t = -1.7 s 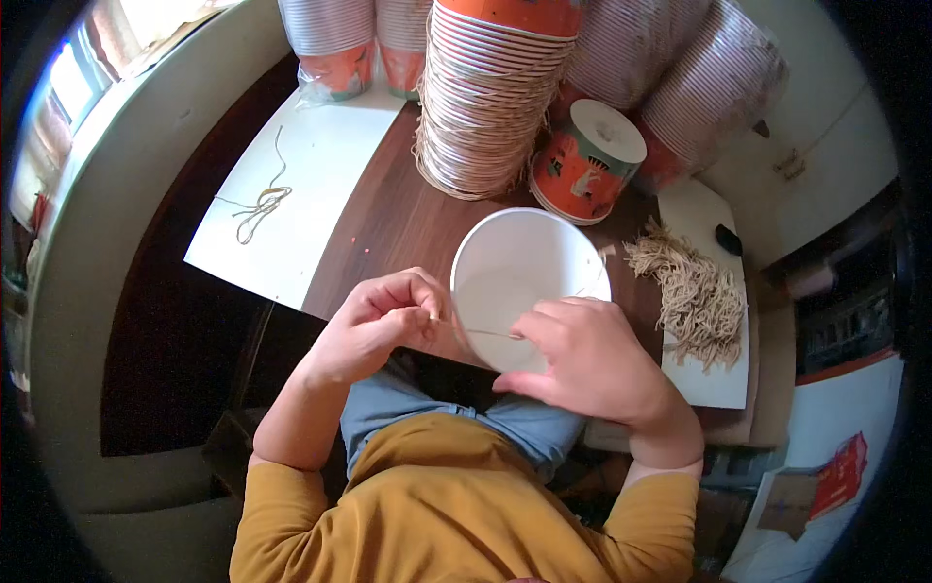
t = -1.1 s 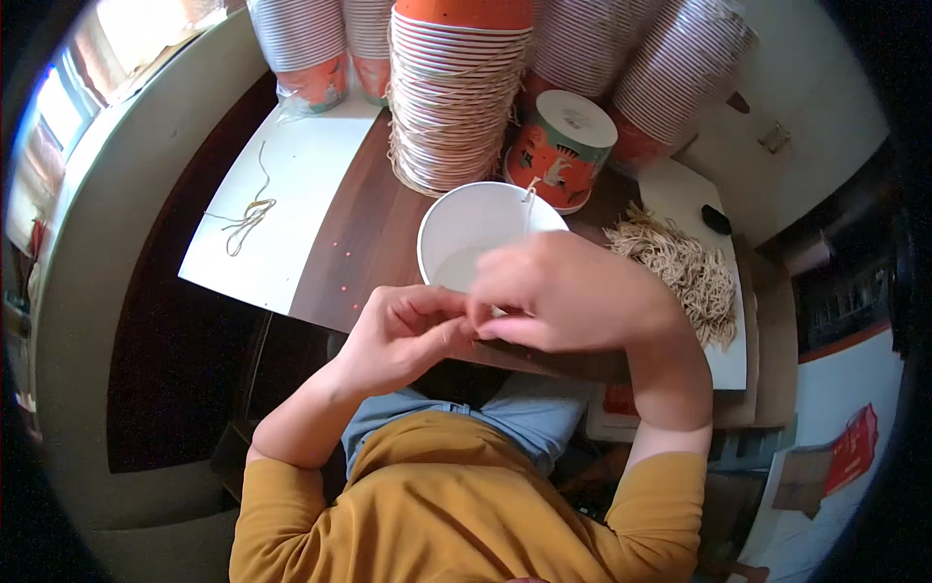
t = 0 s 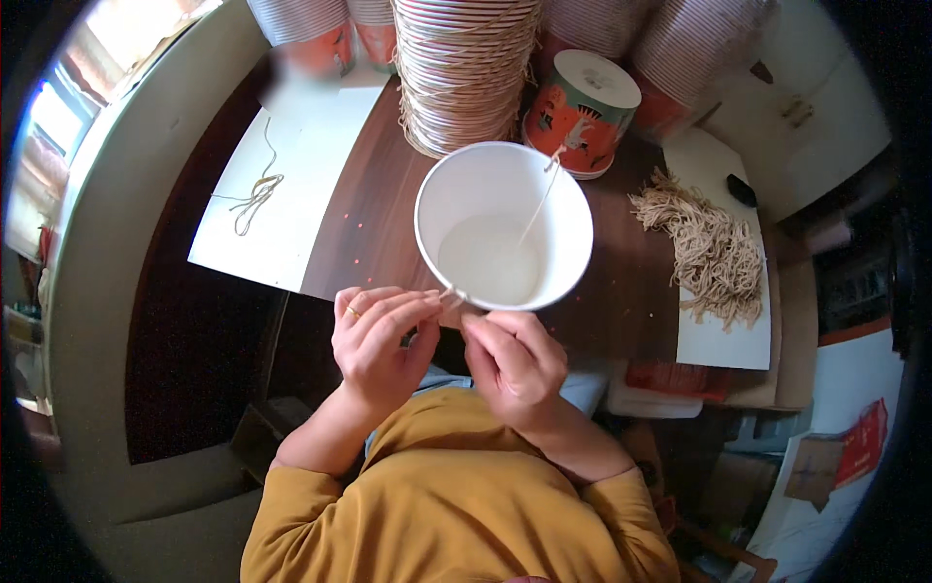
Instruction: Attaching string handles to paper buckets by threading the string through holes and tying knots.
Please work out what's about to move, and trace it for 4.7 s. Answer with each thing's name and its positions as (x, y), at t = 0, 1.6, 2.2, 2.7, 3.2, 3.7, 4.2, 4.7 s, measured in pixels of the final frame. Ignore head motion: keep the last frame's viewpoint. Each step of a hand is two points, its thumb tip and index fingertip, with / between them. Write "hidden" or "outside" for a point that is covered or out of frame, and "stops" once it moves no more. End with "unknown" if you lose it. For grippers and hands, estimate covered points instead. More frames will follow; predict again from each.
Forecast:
orange paper bucket with white inside: (504, 227) (384, 198) (393, 195) (397, 197) (394, 190) (393, 188) (392, 188) (391, 181)
beige string: (530, 226) (397, 224) (396, 229) (393, 233) (394, 226) (393, 221) (389, 218) (392, 207)
left hand: (428, 311)/(433, 303) (406, 290)/(404, 283) (404, 301)/(398, 291) (405, 294)/(400, 277) (414, 292)/(411, 264) (402, 279)/(409, 264) (405, 277)/(406, 260) (410, 267)/(411, 257)
right hand: (473, 336)/(471, 315) (429, 274)/(411, 270) (440, 261)/(421, 265) (454, 258)/(430, 269) (435, 259)/(424, 259) (430, 256)/(417, 256) stops

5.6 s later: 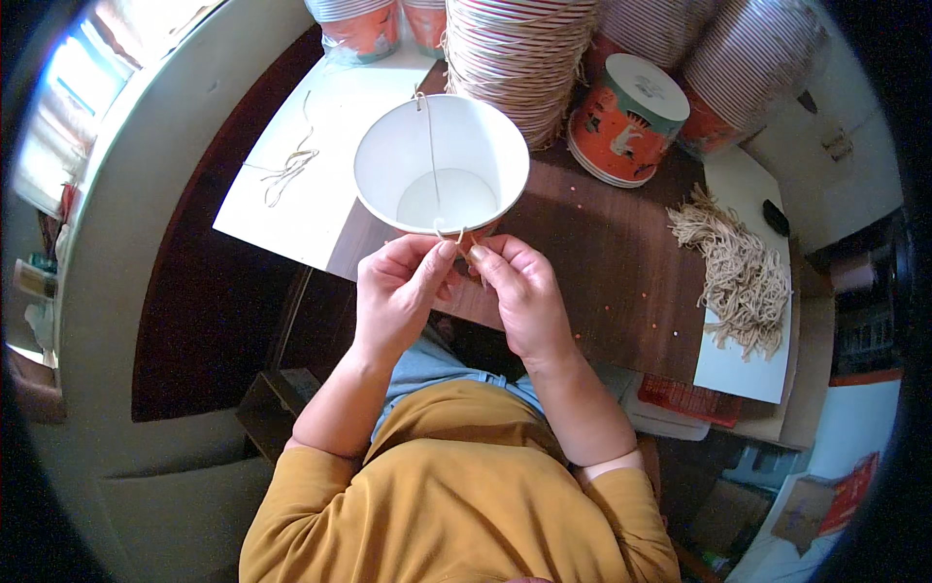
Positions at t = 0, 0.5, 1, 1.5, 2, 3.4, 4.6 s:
orange paper bucket with white inside: (441, 168) (445, 175) (452, 164) (454, 182) (421, 190) hidden outside
beige string: (435, 189) (445, 193) (445, 176) (458, 182) (413, 174) (567, 180) hidden
left hand: (449, 247)/(459, 246) (443, 258)/(442, 258) (453, 257)/(470, 234) (458, 281)/(459, 264) (460, 309)/(440, 293) outside (489, 70)/(437, 10)
right hand: (476, 246)/(461, 250) (489, 244)/(472, 249) (499, 250)/(493, 253) (472, 277)/(478, 263) (455, 295)/(463, 285) unknown

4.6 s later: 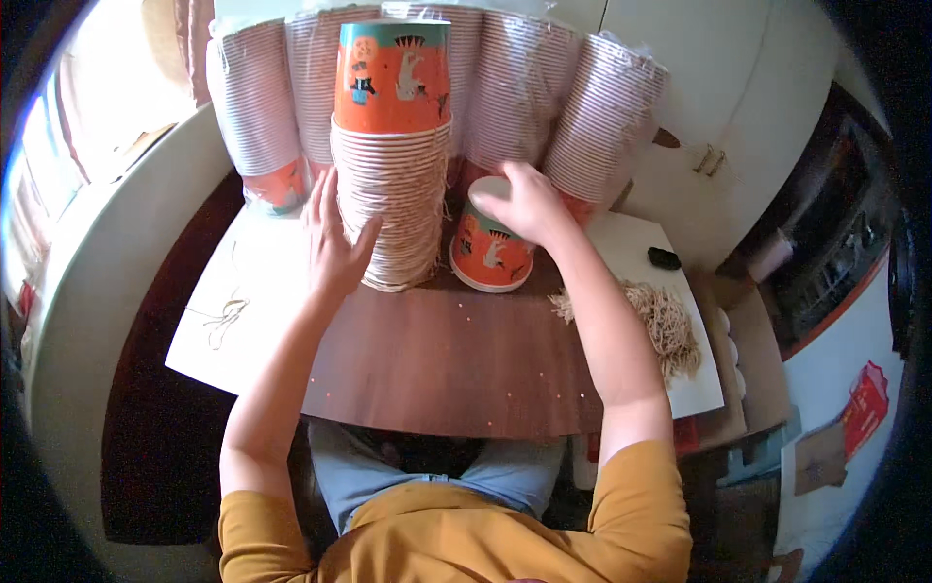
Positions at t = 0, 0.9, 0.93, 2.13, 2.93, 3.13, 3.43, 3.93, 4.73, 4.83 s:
orange paper bucket with white inside: (494, 238) (528, 235) (530, 233) (456, 332) (438, 310) stops
nested orange paper buckets: hidden (490, 296) (489, 296) (495, 223) stops
beige string: hidden hidden hidden hidden (653, 115) (578, 144) (567, 214) (505, 384) (469, 345) (467, 344)
left hand: (377, 222)/(333, 174) (496, 286)/(501, 287) (493, 286)/(498, 287) (399, 381)/(415, 371) (515, 231)/(513, 192) (559, 252)/(559, 228) (490, 311)/(494, 322) (498, 359)/(478, 368) (458, 363)/(457, 340) (457, 357)/(453, 344)
right hand: (473, 196)/(493, 171) (568, 210)/(577, 207) (571, 208)/(580, 205) (625, 303)/(630, 299) (656, 113)/(653, 133) (592, 131)/(594, 163) (593, 191)/(599, 219) (491, 352)/(458, 308) (482, 343)/(478, 340) (477, 345)/(475, 341)

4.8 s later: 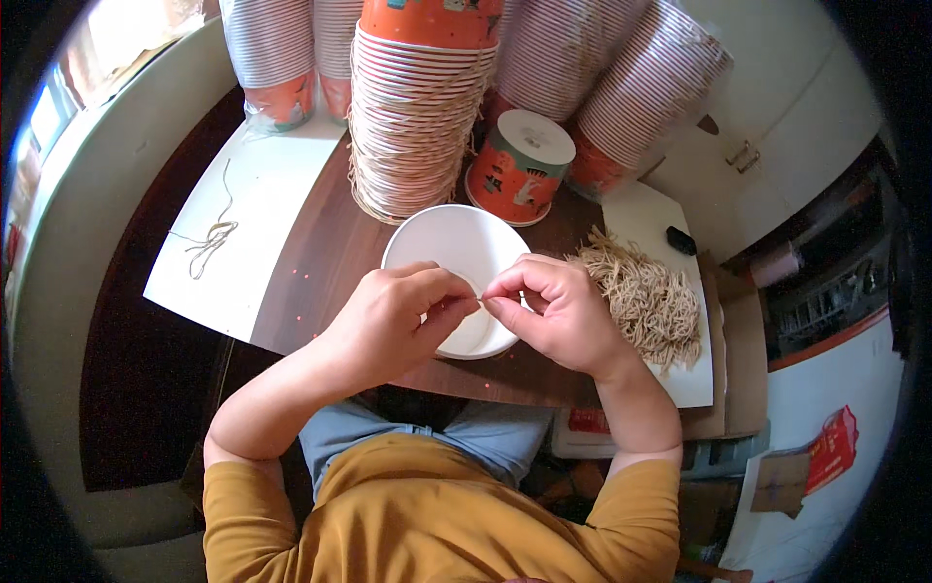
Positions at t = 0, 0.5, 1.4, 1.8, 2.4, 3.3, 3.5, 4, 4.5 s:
orange paper bucket with white inside: (457, 262) (457, 262) (461, 296) (463, 299) (462, 299) (460, 272) (461, 269) (444, 250) (430, 251)
beige string: (482, 300) (473, 301) (462, 360) (437, 377) (433, 377) (473, 341) (471, 334) (431, 311) (448, 308)
left hand: (469, 314)/(465, 298) (457, 313)/(458, 305) (400, 388)/(415, 370) (399, 393)/(416, 373) (402, 390)/(418, 371) (432, 346)/(430, 330) (433, 340)/(432, 329) (409, 326)/(409, 329) (420, 332)/(417, 319)
right hand: (492, 302)/(491, 297) (480, 305)/(484, 297) (454, 369)/(455, 366) (448, 372)/(449, 367) (444, 376)/(444, 369) (457, 349)/(455, 335) (457, 345)/(453, 331) (463, 316)/(454, 290) (448, 318)/(452, 311)

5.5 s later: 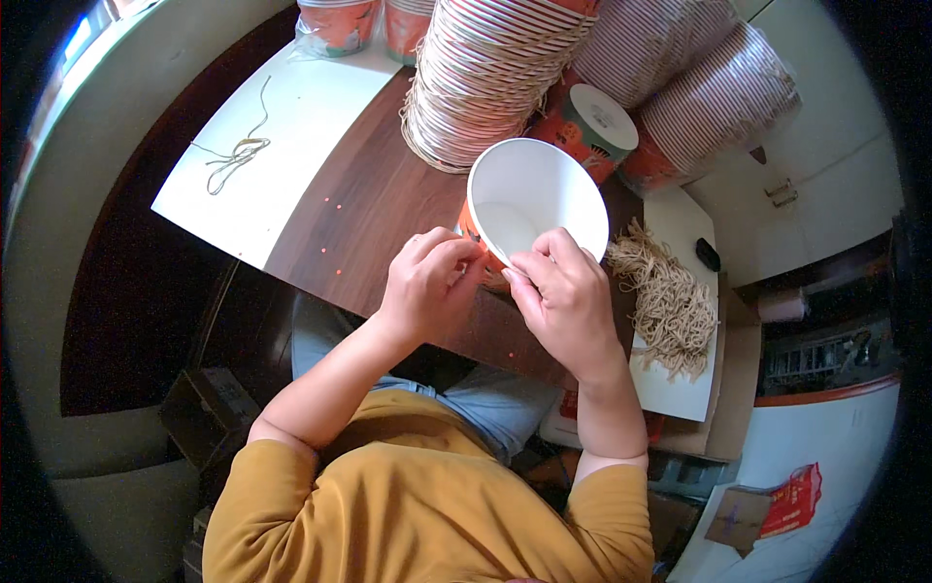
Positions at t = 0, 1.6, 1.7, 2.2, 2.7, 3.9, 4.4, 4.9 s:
orange paper bucket with white inside: (534, 208) (532, 206) (531, 206) (536, 221) (531, 221) (530, 221) (511, 201) (499, 196)
beige string: (492, 257) (497, 284) (497, 281) (510, 295) (504, 318) (479, 344) (480, 341) (454, 320)
left hand: (480, 264)/(470, 255) (465, 325)/(466, 331) (467, 325)/(469, 331) (488, 319)/(495, 315) (478, 315)/(485, 309) (480, 299)/(485, 293) (450, 278)/(456, 266) (437, 255)/(438, 246)
right hand: (514, 277)/(518, 264) (529, 278)/(545, 280) (524, 287)/(538, 289) (508, 329)/(484, 321) (512, 323)/(481, 303) (511, 319)/(517, 308) (485, 274)/(469, 260) (463, 250)/(455, 238)

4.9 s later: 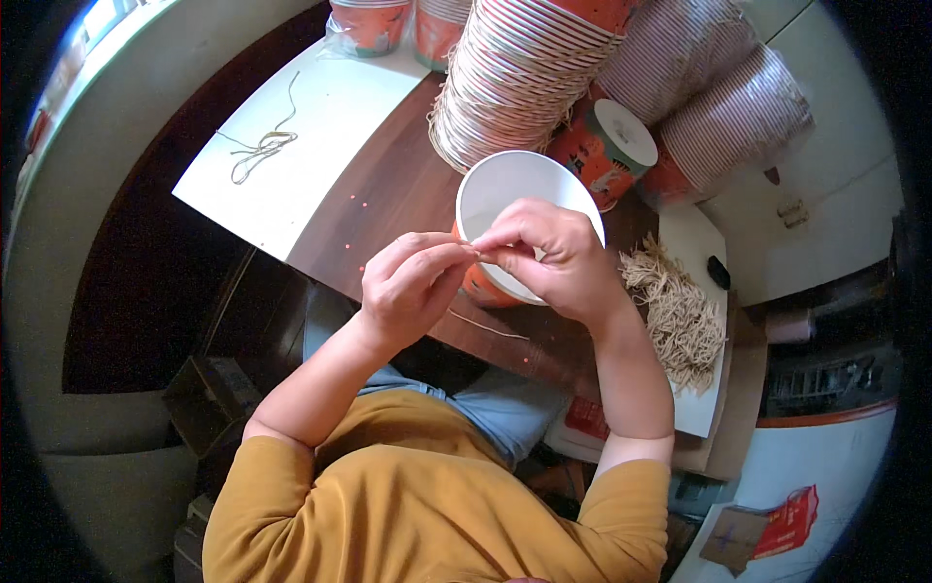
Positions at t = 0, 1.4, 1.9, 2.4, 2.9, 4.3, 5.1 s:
orange paper bucket with white inside: (527, 204) (521, 221) (518, 229) (520, 227) (512, 225) stops
beige string: (478, 322) (475, 327) (454, 321) (440, 331) (448, 326) (458, 318) (465, 314)
left hand: (463, 258)/(466, 249) (462, 290)/(465, 276) (443, 291)/(441, 282) (421, 299)/(416, 297) (436, 307)/(440, 297) (448, 330)/(448, 333) (460, 316)/(458, 320)
right hand: (490, 255)/(483, 242) (492, 291)/(486, 289) (471, 301)/(466, 285) (475, 297)/(475, 293) (470, 313)/(473, 304) (474, 300)/(480, 293) (472, 298)/(480, 290)

